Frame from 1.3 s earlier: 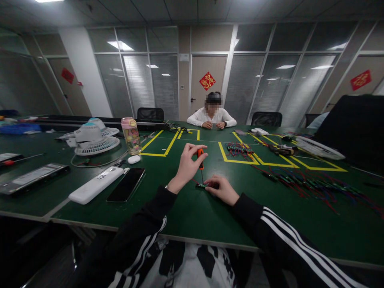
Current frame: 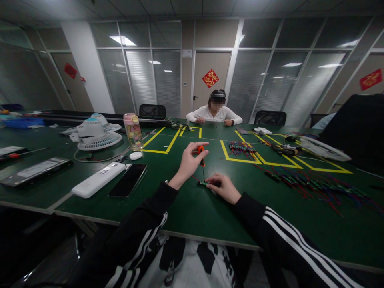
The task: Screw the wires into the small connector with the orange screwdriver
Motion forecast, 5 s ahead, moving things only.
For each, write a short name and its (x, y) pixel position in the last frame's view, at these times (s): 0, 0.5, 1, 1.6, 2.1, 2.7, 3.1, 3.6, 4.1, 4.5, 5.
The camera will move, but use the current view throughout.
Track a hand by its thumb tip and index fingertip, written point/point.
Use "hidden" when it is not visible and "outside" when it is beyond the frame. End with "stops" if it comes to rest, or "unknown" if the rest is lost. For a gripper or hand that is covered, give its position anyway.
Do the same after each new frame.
orange and black screwdriver: (203, 163) (204, 163) (204, 163) (204, 164) (205, 163) (208, 165) (212, 165) (213, 165) (207, 166) (208, 162) (205, 160)
left hand: (207, 151)/(209, 142) (206, 149)/(209, 141) (206, 150)/(208, 141) (209, 152)/(210, 145) (207, 152)/(211, 143) (217, 155)/(219, 147) (219, 153)/(220, 152) (219, 153)/(226, 151) (213, 155)/(218, 146) (214, 153)/(218, 144) (209, 150)/(210, 143)
right hand: (207, 185)/(205, 183) (207, 185)/(205, 183) (207, 185)/(205, 183) (207, 185)/(205, 183) (207, 185)/(205, 183) (207, 185)/(205, 183) (207, 185)/(206, 183) (207, 185)/(205, 183) (207, 185)/(205, 183) (205, 183)/(206, 178) (143, 196)/(136, 193)

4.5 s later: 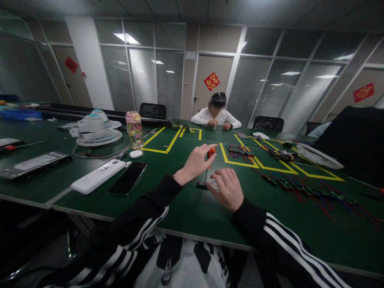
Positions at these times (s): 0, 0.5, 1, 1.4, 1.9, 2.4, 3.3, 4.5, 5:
orange and black screwdriver: (209, 163) (205, 161) (209, 163) (212, 163) (207, 163) (207, 166) (203, 160) (199, 174) (198, 173)
left hand: (215, 155)/(219, 145) (210, 151)/(211, 144) (216, 152)/(217, 147) (220, 153)/(221, 148) (211, 149)/(216, 146) (213, 154)/(216, 149) (207, 150)/(206, 140) (206, 187)/(205, 183) (204, 185)/(203, 183)
right hand: (205, 184)/(206, 178) (144, 193)/(137, 191) (115, 228)/(102, 228) (89, 267)/(79, 261) (214, 178)/(213, 177) (204, 187)/(205, 186) (204, 188)/(204, 180) (216, 173)/(216, 175) (213, 177)/(214, 179)

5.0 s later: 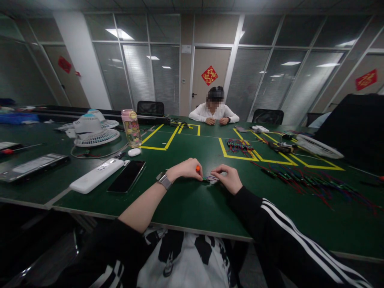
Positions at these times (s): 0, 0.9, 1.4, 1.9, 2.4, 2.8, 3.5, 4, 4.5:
orange and black screwdriver: (197, 169) (195, 167) (196, 167) (198, 168) (195, 160) (196, 160) (196, 161) stops
small connector with wires: (208, 179) (202, 176) (204, 178) (208, 179) (231, 170) (260, 170) (263, 167) stops
left hand: (202, 180)/(202, 179) (200, 172)/(201, 172) (201, 173)/(202, 172) (202, 176)/(203, 175) (203, 164)/(203, 165) (203, 164)/(204, 165) (204, 164)/(204, 166) stops
right hand: (212, 172)/(213, 174) (205, 175)/(201, 174) (204, 184)/(203, 173) (205, 182)/(204, 179) (232, 173)/(235, 173) (260, 171)/(263, 173) (263, 170)/(269, 172) (255, 164)/(262, 164) (228, 149)/(228, 148)

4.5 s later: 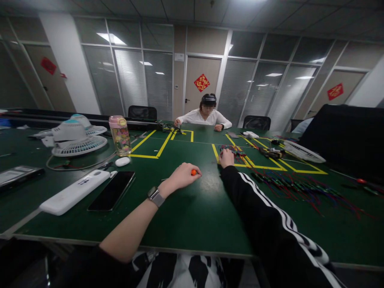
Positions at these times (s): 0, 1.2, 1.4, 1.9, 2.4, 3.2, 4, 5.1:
orange and black screwdriver: (193, 172) (193, 174) (191, 175) (193, 180) (203, 181) (220, 190) (209, 186) (193, 165)
small connector with wires: (222, 151) (203, 161) (201, 174) (203, 186) (190, 177) (189, 176) (195, 189) (195, 187)
left hand: (200, 176)/(201, 177) (200, 177)/(201, 178) (197, 178)/(199, 176) (198, 185)/(197, 184) (242, 215)/(243, 196) (258, 219)/(257, 219) (243, 208)/(236, 202) (194, 148)/(195, 150)
right hand: (222, 156)/(222, 155) (206, 164)/(204, 163) (206, 176)/(200, 174) (203, 187)/(201, 186) (194, 182)/(193, 180) (194, 179)/(193, 175) (205, 190)/(204, 191) (201, 188)/(198, 188)

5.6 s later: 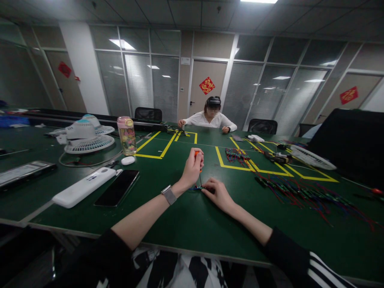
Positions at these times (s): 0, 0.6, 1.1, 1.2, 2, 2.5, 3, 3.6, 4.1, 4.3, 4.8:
left hand: (202, 153)/(203, 156) (206, 153)/(208, 153) (211, 155)/(210, 155) (212, 156)/(213, 155) (208, 160)/(210, 152) (209, 161)/(214, 151) (209, 160)/(212, 152) (213, 158)/(213, 157) (208, 155)/(209, 153) (205, 152)/(210, 150) (205, 152)/(210, 148)

